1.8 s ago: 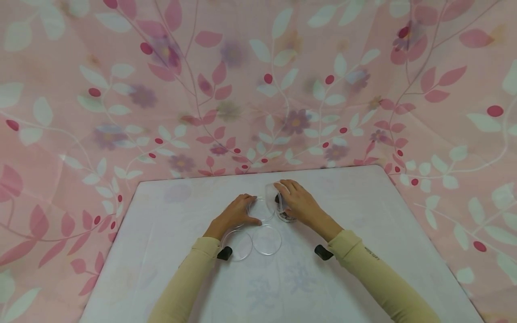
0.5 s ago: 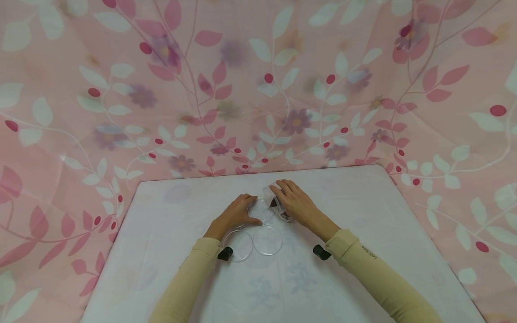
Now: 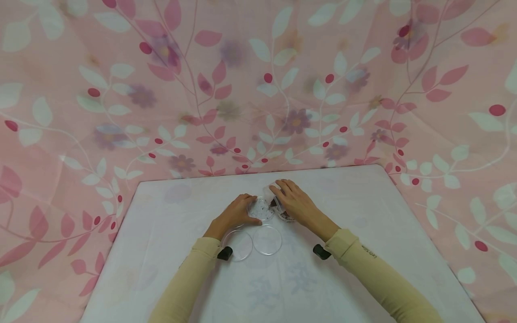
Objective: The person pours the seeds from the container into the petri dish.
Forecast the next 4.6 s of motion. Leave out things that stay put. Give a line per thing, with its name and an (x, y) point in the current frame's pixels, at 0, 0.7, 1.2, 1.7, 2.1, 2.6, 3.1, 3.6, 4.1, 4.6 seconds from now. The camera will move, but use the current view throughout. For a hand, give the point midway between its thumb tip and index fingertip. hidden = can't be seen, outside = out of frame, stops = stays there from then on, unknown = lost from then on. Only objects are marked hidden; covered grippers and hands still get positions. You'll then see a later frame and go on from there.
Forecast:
translucent plastic seed container: (275, 197) (274, 198) (275, 197) (276, 197) (280, 196) (291, 193) (303, 191) (315, 193) (323, 198) (326, 203)
right hand: (275, 194) (274, 194) (275, 194) (279, 194) (285, 197) (295, 194) (306, 192) (317, 195) (325, 201) (328, 205)

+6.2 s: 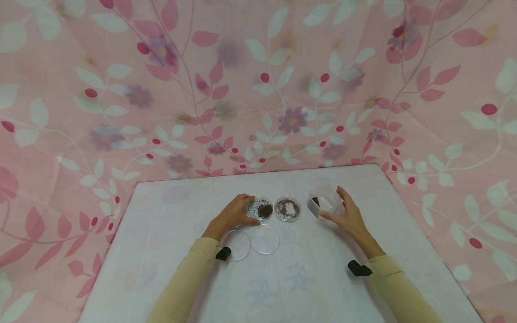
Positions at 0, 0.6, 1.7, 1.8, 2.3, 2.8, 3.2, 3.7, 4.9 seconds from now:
clear round petri dish lid: (265, 240) (265, 240) (265, 240) (265, 240) (265, 239) (267, 238) (272, 229) (277, 212) (283, 201)
right hand: (329, 200) (316, 202) (263, 240) (262, 242) (260, 242) (262, 240) (266, 228) (272, 214) (274, 201)

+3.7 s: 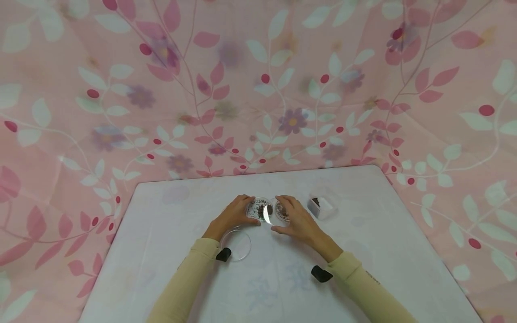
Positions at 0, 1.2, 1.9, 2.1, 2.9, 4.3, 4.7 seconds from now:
clear round petri dish lid: (277, 213) (283, 201) (279, 202) (277, 202) (273, 204) (262, 206) (261, 207)
right hand: (272, 214) (274, 201) (270, 203) (268, 203) (265, 206) (256, 207) (254, 209)

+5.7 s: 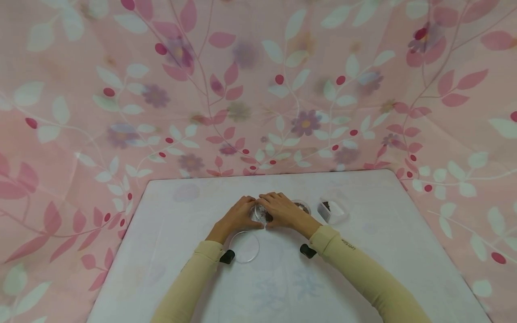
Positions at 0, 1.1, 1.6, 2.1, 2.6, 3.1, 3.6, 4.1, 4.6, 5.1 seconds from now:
left hand: (261, 215) (259, 217) (258, 217) (251, 214) (238, 218) stops
right hand: (259, 215) (258, 218) (258, 218) (259, 219) (259, 219) (259, 219) (275, 202) (322, 194) (338, 205) (339, 209)

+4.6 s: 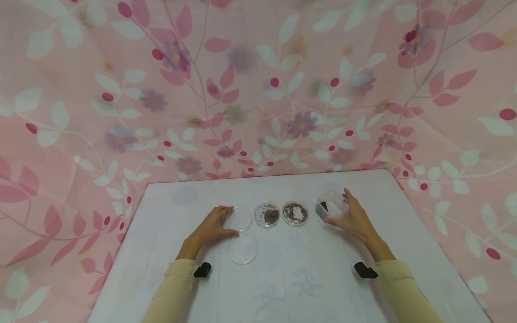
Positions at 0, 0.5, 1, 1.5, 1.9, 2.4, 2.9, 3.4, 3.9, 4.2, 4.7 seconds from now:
translucent plastic seed container: (331, 207) (332, 207) (332, 205) (328, 198) (318, 194) (303, 191) (288, 193) (275, 195) (262, 197) (256, 201) (251, 205)
right hand: (335, 205) (336, 209) (334, 208) (330, 201) (319, 195) (302, 193) (287, 195) (273, 196) (260, 200) (256, 204) (251, 208)

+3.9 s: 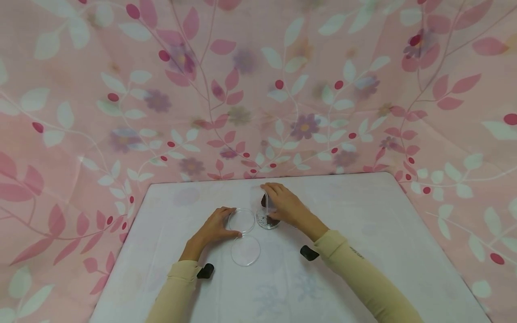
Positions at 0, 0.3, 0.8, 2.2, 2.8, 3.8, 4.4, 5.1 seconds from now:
translucent plastic seed container: (265, 198) (259, 202) (254, 206) (252, 206) (252, 206) (253, 205) (255, 203) (268, 200)
right hand: (263, 202) (259, 206) (254, 209) (250, 206) (250, 207) (251, 206) (256, 205) (271, 201)

